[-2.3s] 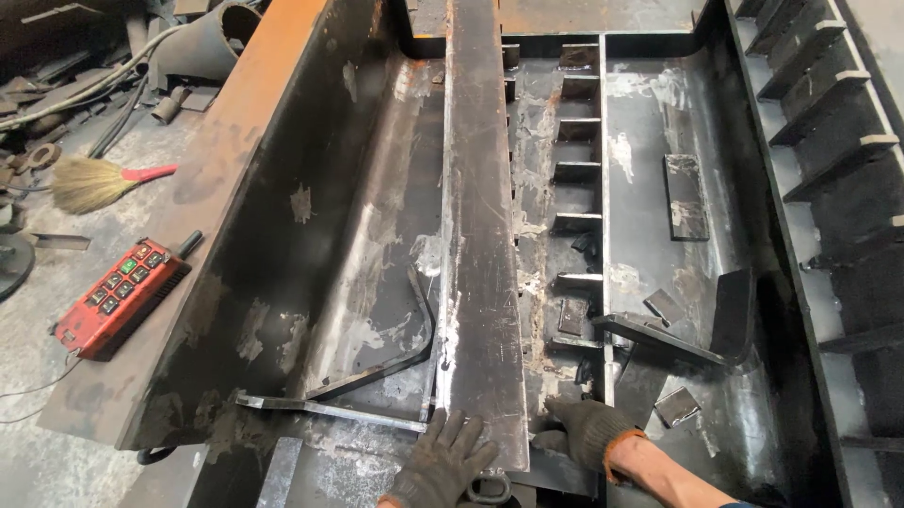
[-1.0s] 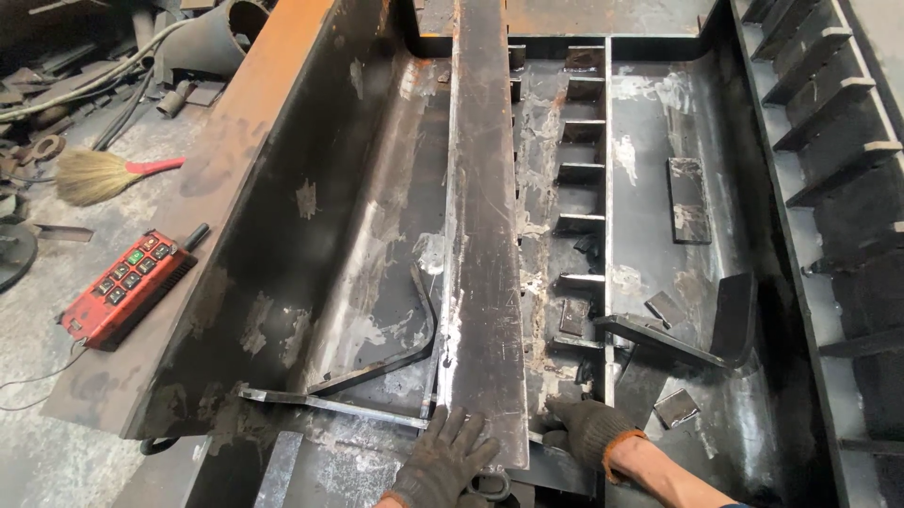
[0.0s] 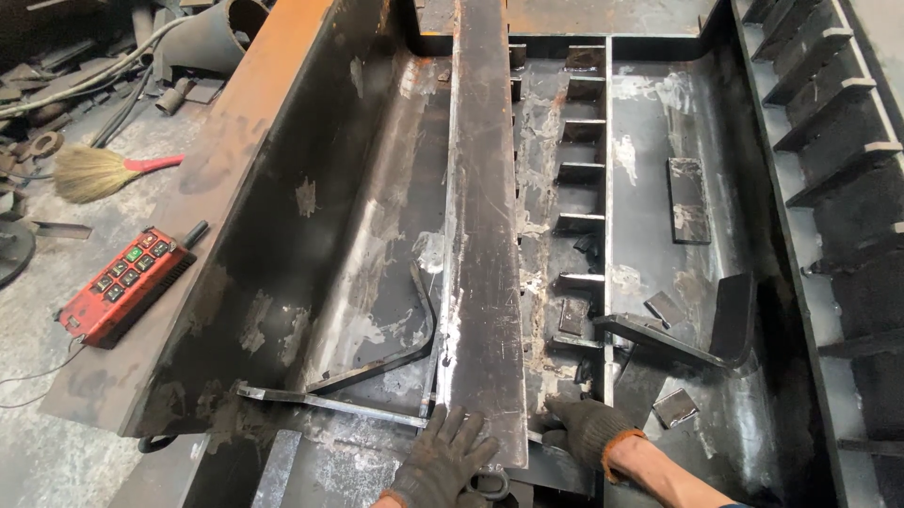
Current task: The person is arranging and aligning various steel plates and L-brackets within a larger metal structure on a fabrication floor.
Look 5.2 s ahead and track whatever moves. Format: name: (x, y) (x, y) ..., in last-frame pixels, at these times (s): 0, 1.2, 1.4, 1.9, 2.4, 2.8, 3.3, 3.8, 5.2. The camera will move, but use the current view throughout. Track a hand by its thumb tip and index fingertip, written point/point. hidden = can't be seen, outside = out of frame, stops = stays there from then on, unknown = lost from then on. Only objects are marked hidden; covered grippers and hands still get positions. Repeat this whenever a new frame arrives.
left hand: (490, 504)/(495, 441) (490, 507)/(494, 437) outside/(496, 440) (491, 507)/(494, 436) (468, 492)/(492, 439) (486, 491)/(494, 435) (478, 480)/(494, 434) (489, 497)/(495, 435) outside/(514, 433)
right hand: (546, 439)/(551, 402) (545, 439)/(550, 415) (546, 438)/(550, 412) (547, 436)/(552, 410) (546, 436)/(550, 417) (550, 435)/(556, 414) (550, 432)/(556, 407) (549, 434)/(557, 415) (582, 417)/(583, 394)

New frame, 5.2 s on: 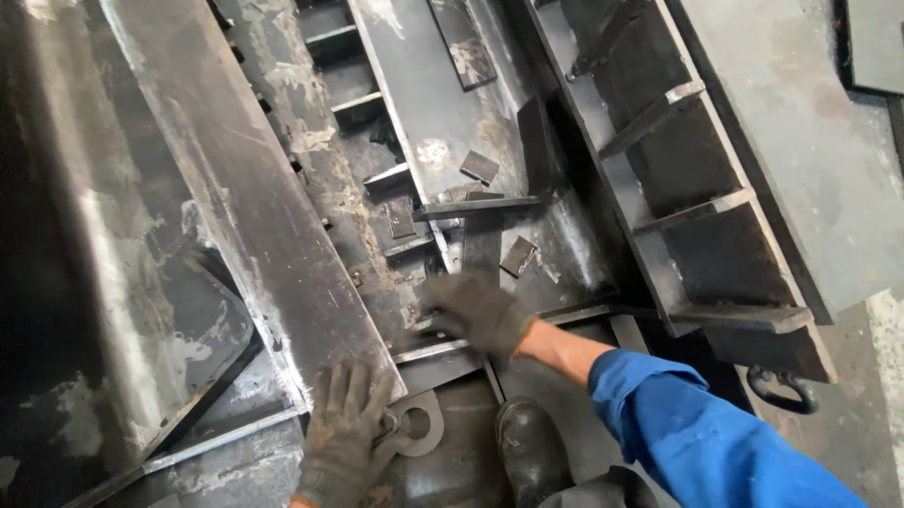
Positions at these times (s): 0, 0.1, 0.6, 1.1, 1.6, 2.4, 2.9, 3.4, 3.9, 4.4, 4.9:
short rectangular steel plate: (482, 240) (482, 240) (482, 240) (482, 240) (499, 240) (511, 255) (530, 282) (449, 337) stops
bent steel L-bracket: (534, 196) (534, 196) (534, 196) (534, 196) (534, 196) (534, 196) (534, 196) (534, 196) (541, 204) (556, 212) (550, 216)
small square steel piece: (518, 257) (518, 257) (528, 254) (533, 258) hidden hidden (555, 262) (555, 262) hidden hidden hidden
left hand: (409, 441)/(384, 367) (409, 443)/(385, 367) (410, 455)/(391, 377) (412, 456)/(392, 380) (392, 452)/(395, 380) (411, 448)/(392, 378) (401, 446)/(383, 374) (392, 443)/(387, 377) (404, 451)/(387, 383) (407, 458)/(386, 382) (395, 453)/(383, 380)
right hand: (438, 318)/(431, 295) (455, 294)/(455, 282) (515, 282)/(525, 245) (500, 264)/(533, 237) (483, 273)/(516, 240) (508, 293)/(526, 234) (535, 290)/(532, 276) (476, 317)/(492, 267) (472, 233)/(472, 223) (519, 279)/(505, 251) (541, 270)/(542, 246)

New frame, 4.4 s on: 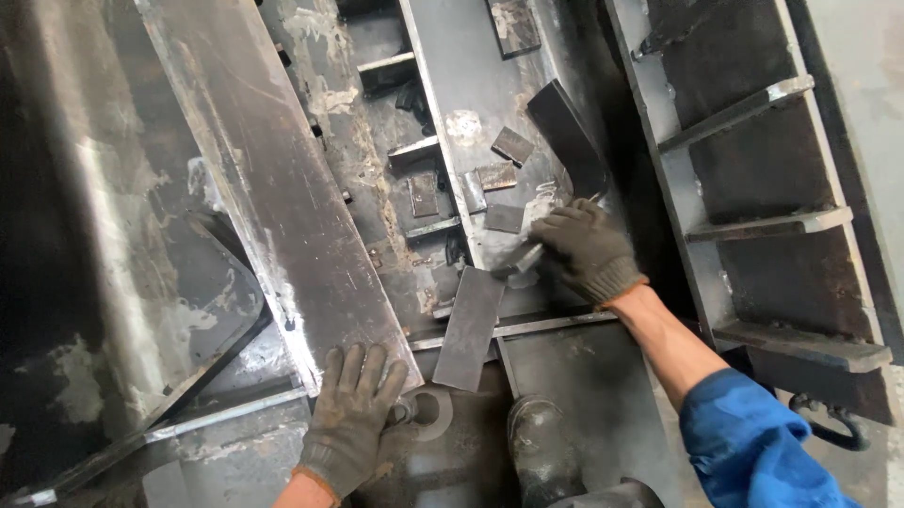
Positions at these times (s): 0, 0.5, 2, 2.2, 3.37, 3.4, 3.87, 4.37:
bent steel L-bracket: (590, 190) (583, 193) (573, 170) stops
left hand: (417, 436)/(397, 357) (404, 430)/(394, 356) (402, 435)/(387, 345) (406, 425)/(394, 350) (403, 422)/(413, 365) (404, 421)/(413, 366) (406, 425)/(415, 367) (401, 433)/(409, 370)
right hand: (544, 260)/(530, 229) (568, 253)/(571, 227) (523, 292)/(530, 255) (519, 295)/(524, 258) (517, 292)/(525, 258) (516, 293)/(525, 258) (520, 293)/(529, 254) (511, 297)/(517, 264)

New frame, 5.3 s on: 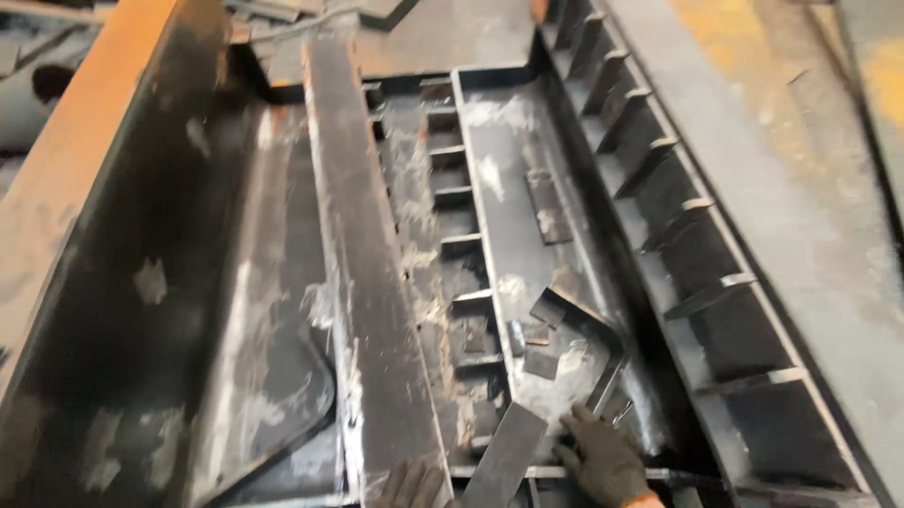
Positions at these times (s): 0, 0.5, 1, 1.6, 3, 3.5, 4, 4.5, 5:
bent steel L-bracket: (614, 349) (614, 349) (614, 349) (614, 349) (614, 349) (614, 349) (614, 349) (614, 349) (634, 352)
left hand: (450, 499)/(443, 482) outside/(442, 483) outside/(445, 484) outside/(455, 476) outside/(464, 478) outside/(461, 484) outside/(467, 479) outside/(466, 479) outside/(478, 484)
right hand: (559, 450)/(564, 415) (549, 434)/(556, 415) (548, 440)/(554, 443) (530, 494)/(542, 454) (515, 492)/(536, 432) (514, 493)/(532, 433) (516, 480)/(534, 425) (529, 473)/(539, 432) (597, 423)/(629, 407)

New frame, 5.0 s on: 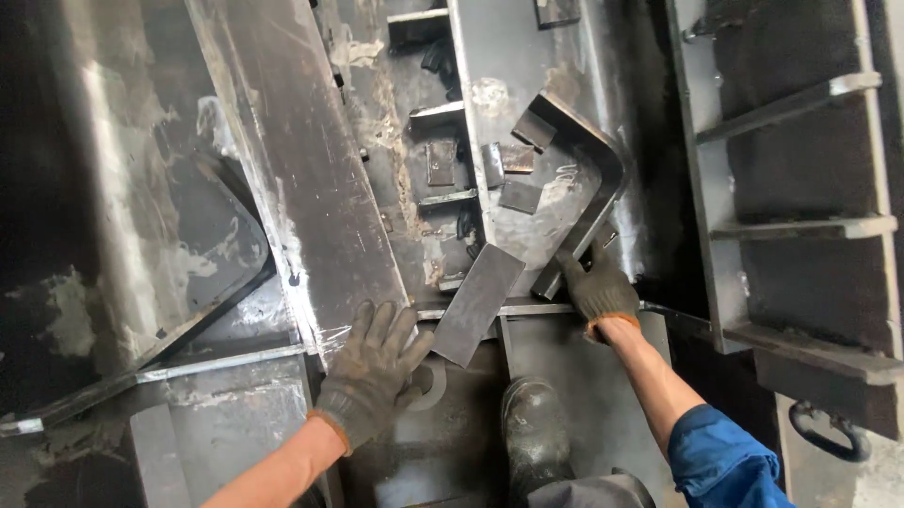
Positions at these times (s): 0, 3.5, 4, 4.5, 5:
bent steel L-bracket: (612, 169) hidden hidden hidden (564, 187)

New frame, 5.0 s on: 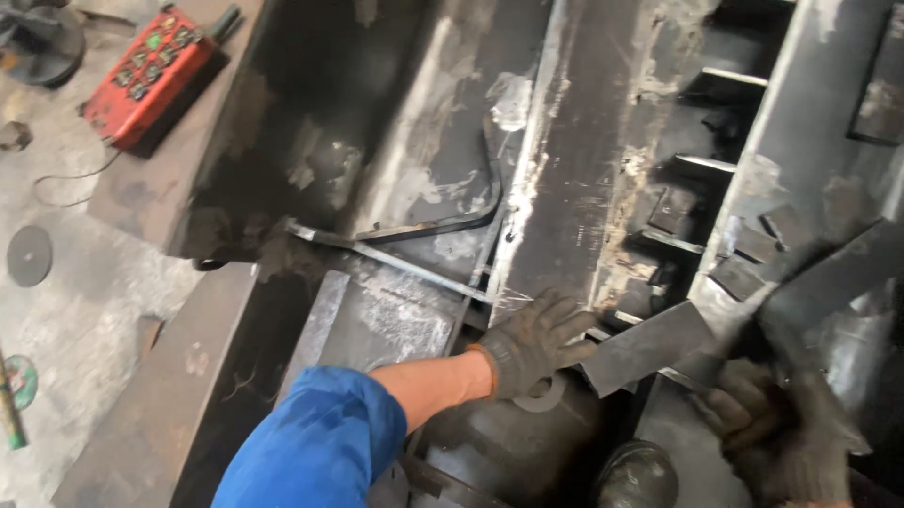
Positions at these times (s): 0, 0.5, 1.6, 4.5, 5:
long flat steel plate: (590, 106) (590, 106) (601, 128) (676, 0) outside
left hand: (547, 395)/(595, 345) (543, 396)/(596, 346) (499, 295)/(488, 293) unknown
right hand: (883, 384)/(824, 382) (692, 366)/(653, 367) (555, 420)/(561, 371) (593, 360)/(605, 320) (600, 360)/(610, 318)

